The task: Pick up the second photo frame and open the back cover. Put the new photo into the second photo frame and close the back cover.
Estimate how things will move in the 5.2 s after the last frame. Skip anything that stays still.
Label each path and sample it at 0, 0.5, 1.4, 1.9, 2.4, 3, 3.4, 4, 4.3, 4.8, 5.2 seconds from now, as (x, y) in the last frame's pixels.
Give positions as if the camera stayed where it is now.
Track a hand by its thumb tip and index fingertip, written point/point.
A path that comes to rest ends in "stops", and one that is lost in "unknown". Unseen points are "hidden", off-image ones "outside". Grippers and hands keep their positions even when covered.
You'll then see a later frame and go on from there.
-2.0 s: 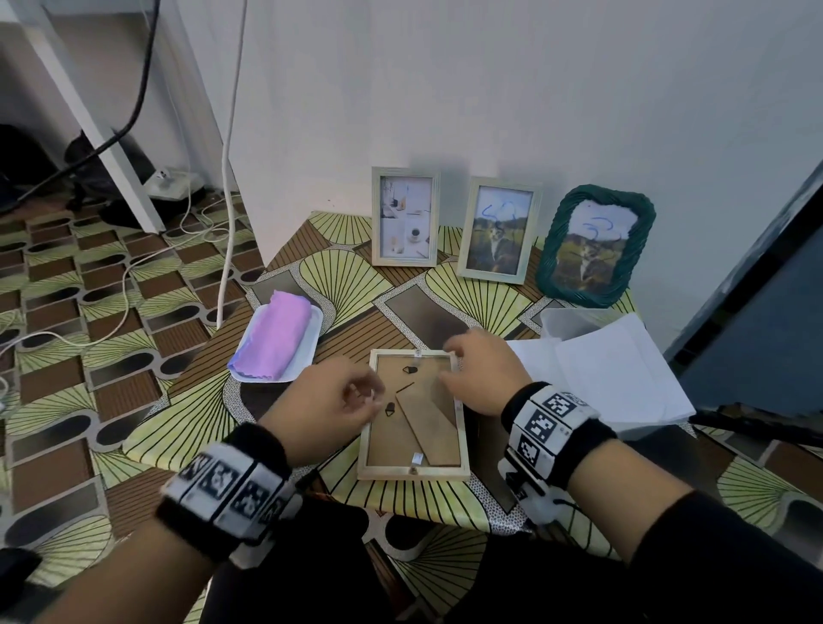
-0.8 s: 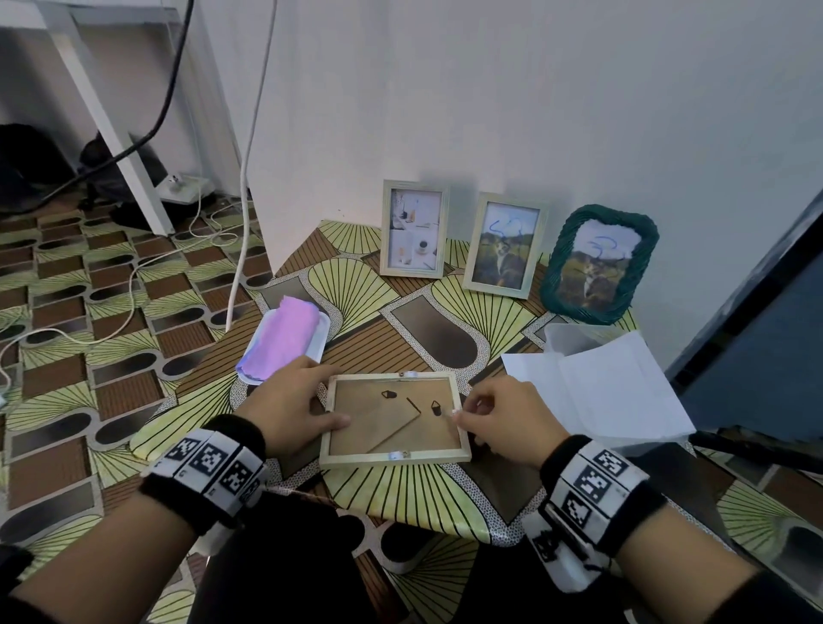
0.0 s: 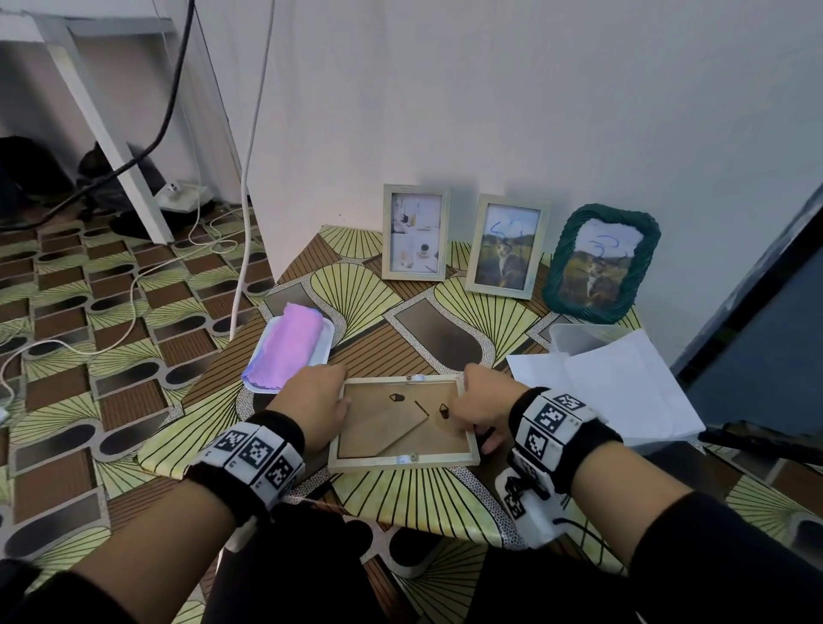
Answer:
light wooden photo frame: (404, 422) (404, 422) (441, 431) (442, 430) (443, 431) (440, 433) (442, 431) (451, 431) stops
brown frame back cover: (404, 421) (404, 421) (443, 431) (455, 436) (453, 439) (417, 358) (349, 428) (359, 431) (358, 469) stops
left hand: (349, 391)/(344, 379) (345, 402)/(340, 382) (410, 483)/(379, 469) (434, 450)/(463, 404) (449, 421)/(454, 398) (401, 323)/(413, 318) (342, 400)/(367, 382) (338, 434)/(372, 402) (406, 409)/(411, 377) (433, 449)/(422, 377) (436, 443)/(418, 379)
right hand: (454, 408)/(462, 395) (457, 420)/(467, 411) (472, 420)/(467, 412) (482, 460)/(472, 408) (494, 462)/(475, 401) (490, 450)/(472, 406) (473, 453)/(464, 396) (487, 466)/(474, 401) (482, 426)/(475, 386) (451, 435)/(469, 377) (454, 438)/(469, 380)

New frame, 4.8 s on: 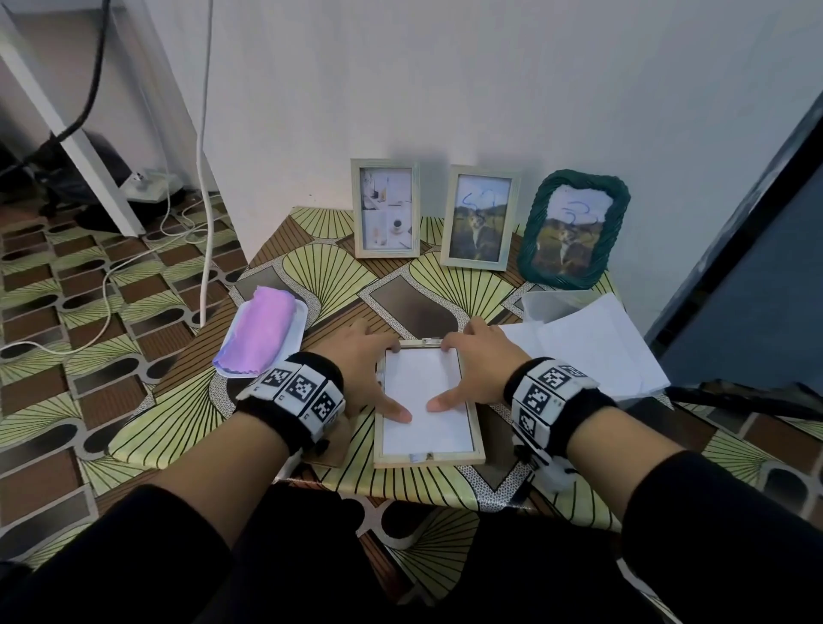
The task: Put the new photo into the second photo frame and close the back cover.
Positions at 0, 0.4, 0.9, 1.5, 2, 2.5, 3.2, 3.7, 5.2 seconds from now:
light wooden photo frame: (427, 403) (428, 403) (429, 402) (428, 402) (429, 403) (429, 404) (427, 402) (439, 417) (439, 417)
old photo with white back: (424, 401) (425, 399) (425, 399) (426, 398) (427, 396) (426, 391) (425, 385) (421, 346) (524, 360)
left hand: (408, 422)/(398, 353) (410, 416)/(392, 355) (409, 414)/(392, 353) (414, 412)/(398, 354) (413, 400)/(396, 351) (414, 399)/(400, 343) (414, 388)/(404, 329) (409, 338)/(401, 286) (508, 359)/(505, 335)
right hand: (427, 408)/(444, 351) (430, 410)/(444, 353) (429, 408)/(444, 351) (428, 404)/(443, 348) (427, 407)/(445, 346) (426, 406)/(446, 345) (454, 392)/(456, 338) (540, 358)/(554, 324) (563, 367)/(555, 364)

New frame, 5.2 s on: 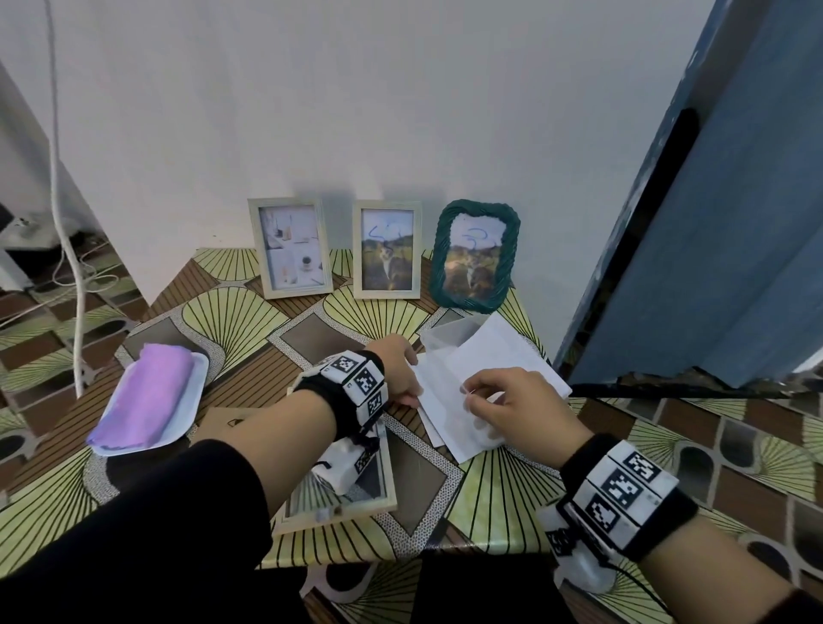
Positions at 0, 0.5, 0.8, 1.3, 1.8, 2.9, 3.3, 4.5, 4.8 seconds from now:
new cat photo with white back: hidden hidden (497, 365) (502, 371) (511, 366) (376, 397) (335, 426) (320, 437) (310, 425)
left hand: (420, 391)/(417, 365) (406, 370)/(413, 350) (406, 353)/(403, 336) (465, 375)/(446, 330) (464, 389)/(436, 336) (310, 446)/(312, 400) (301, 458)/(299, 396) (306, 435)/(302, 411) (298, 427)/(303, 415)
right hand: (467, 395)/(460, 392) (466, 392)/(458, 395) (457, 393)/(452, 388) (536, 359)/(544, 350) (557, 342)/(563, 353) (410, 414)/(410, 385) (389, 427)/(387, 397) (381, 420)/(392, 371) (375, 425)/(371, 368)

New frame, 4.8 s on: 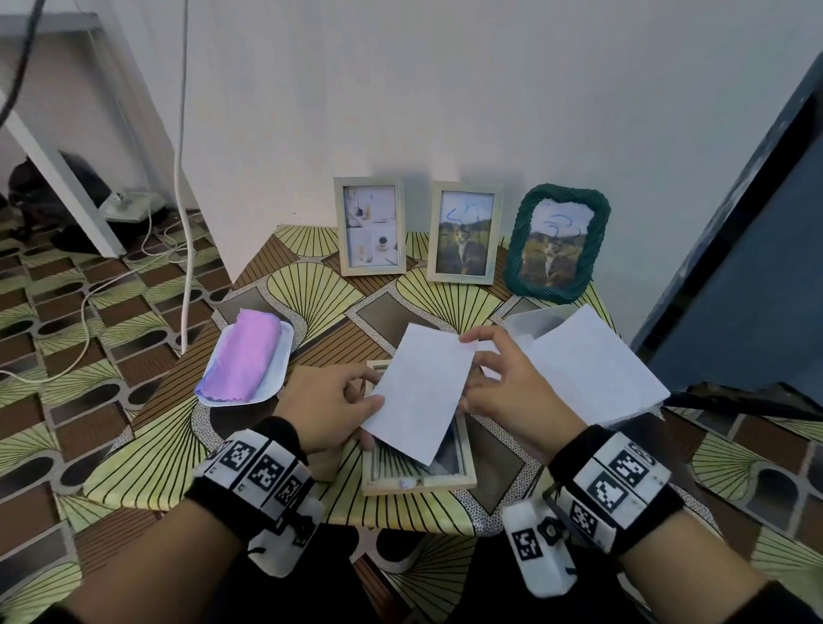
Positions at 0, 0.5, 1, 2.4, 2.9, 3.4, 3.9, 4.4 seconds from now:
light wooden photo frame: (418, 444) (418, 444) (418, 444) (412, 423) (404, 433) (403, 447) (419, 447) (417, 434)
brown frame back cover: (324, 463) (324, 463) (324, 463) (312, 425) (295, 464) (346, 400) (413, 437) (414, 417)
new cat photo with white back: (420, 392) (411, 410) (421, 379) (410, 426) (402, 452) (402, 452) (402, 452) hidden
left hand: (382, 398)/(387, 387) (369, 408)/(378, 408) (373, 380)/(369, 408) (341, 467)/(328, 396) (281, 523)/(306, 459) (327, 429)/(339, 384) (433, 452)/(439, 413) (440, 462)/(439, 416)
right hand: (461, 403)/(459, 347) (450, 441)/(425, 413) (455, 373)/(454, 391) (430, 419)/(436, 374) (455, 464)/(441, 401) (451, 446)/(442, 393) (472, 412)/(451, 397) (465, 412)/(449, 397)

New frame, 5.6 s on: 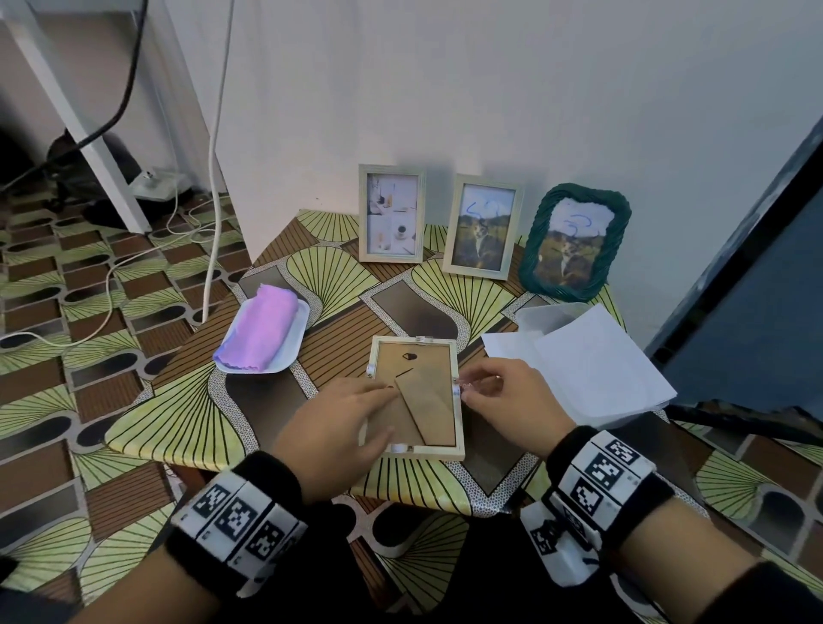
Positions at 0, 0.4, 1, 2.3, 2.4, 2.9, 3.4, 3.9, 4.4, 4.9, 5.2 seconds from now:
light wooden photo frame: (415, 398) (413, 397) (398, 429) (397, 428) (398, 428) (382, 415) (378, 407) stops
brown frame back cover: (415, 396) (413, 395) (398, 428) (397, 428) (398, 428) (382, 415) (378, 407) stops
left hand: (397, 425)/(404, 386) (373, 383)/(373, 376) (371, 409)/(369, 400) (347, 486)/(361, 472) (344, 497)/(357, 479) (339, 450)/(344, 380) (325, 419)/(322, 394) (320, 418)/(322, 384) (319, 419)/(325, 384) (321, 422)/(340, 394) (345, 469)/(360, 400)
right hand: (462, 392)/(458, 380) (452, 390)/(455, 372) (438, 429)/(439, 411) (439, 374)/(423, 364) (443, 374)/(421, 365) (450, 413)/(456, 423) (449, 425)/(448, 421) (432, 415)/(433, 412) stops

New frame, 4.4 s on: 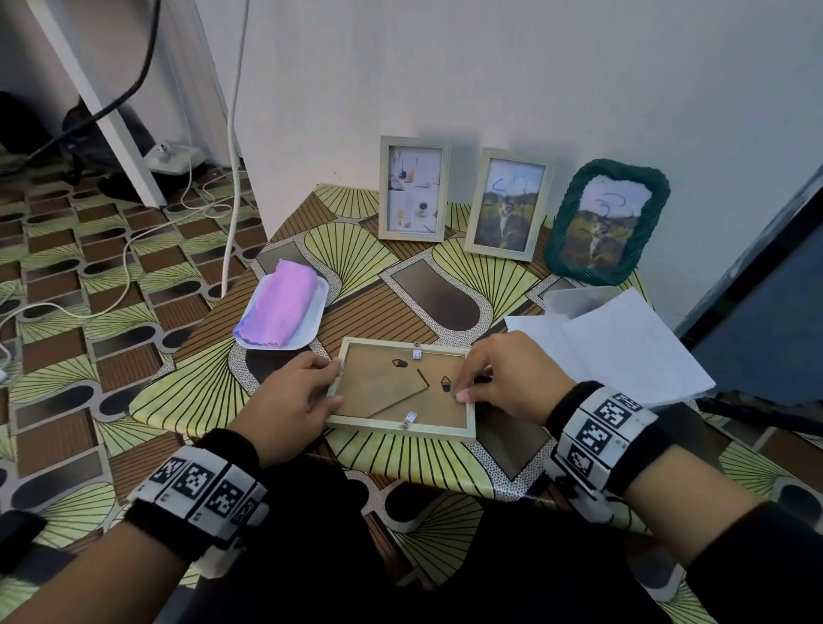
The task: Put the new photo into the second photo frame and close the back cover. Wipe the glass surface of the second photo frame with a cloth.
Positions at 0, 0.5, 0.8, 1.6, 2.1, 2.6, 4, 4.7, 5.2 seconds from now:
light wooden photo frame: (403, 387) (404, 387) (405, 387) (424, 360) (421, 358) (418, 347) (426, 365) stops
brown frame back cover: (403, 386) (404, 386) (405, 385) (424, 352) hidden hidden hidden hidden hidden
new cat photo with white back: hidden hidden hidden hidden (421, 358) (418, 346) (427, 363) (409, 337) (408, 348)
pink-purple cloth: (276, 304) (276, 304) (276, 304) (276, 304) (276, 304) (276, 304) (289, 280) (444, 350) (431, 366)
left hand: (340, 397)/(346, 363) (342, 400)/(362, 372) (367, 447)/(382, 379) (378, 382)/(387, 365) (374, 328)/(386, 335) (365, 359)/(371, 361) (266, 304)/(283, 279) (448, 384)/(437, 376) (373, 348)/(380, 326)
right hand: (454, 397)/(454, 393) (455, 396)/(454, 392) (455, 394)/(456, 393) (472, 315)/(461, 348) (501, 284)/(471, 315) (456, 318)/(445, 338) (459, 370)/(450, 367) (466, 366)/(453, 365) (451, 349)/(454, 335)

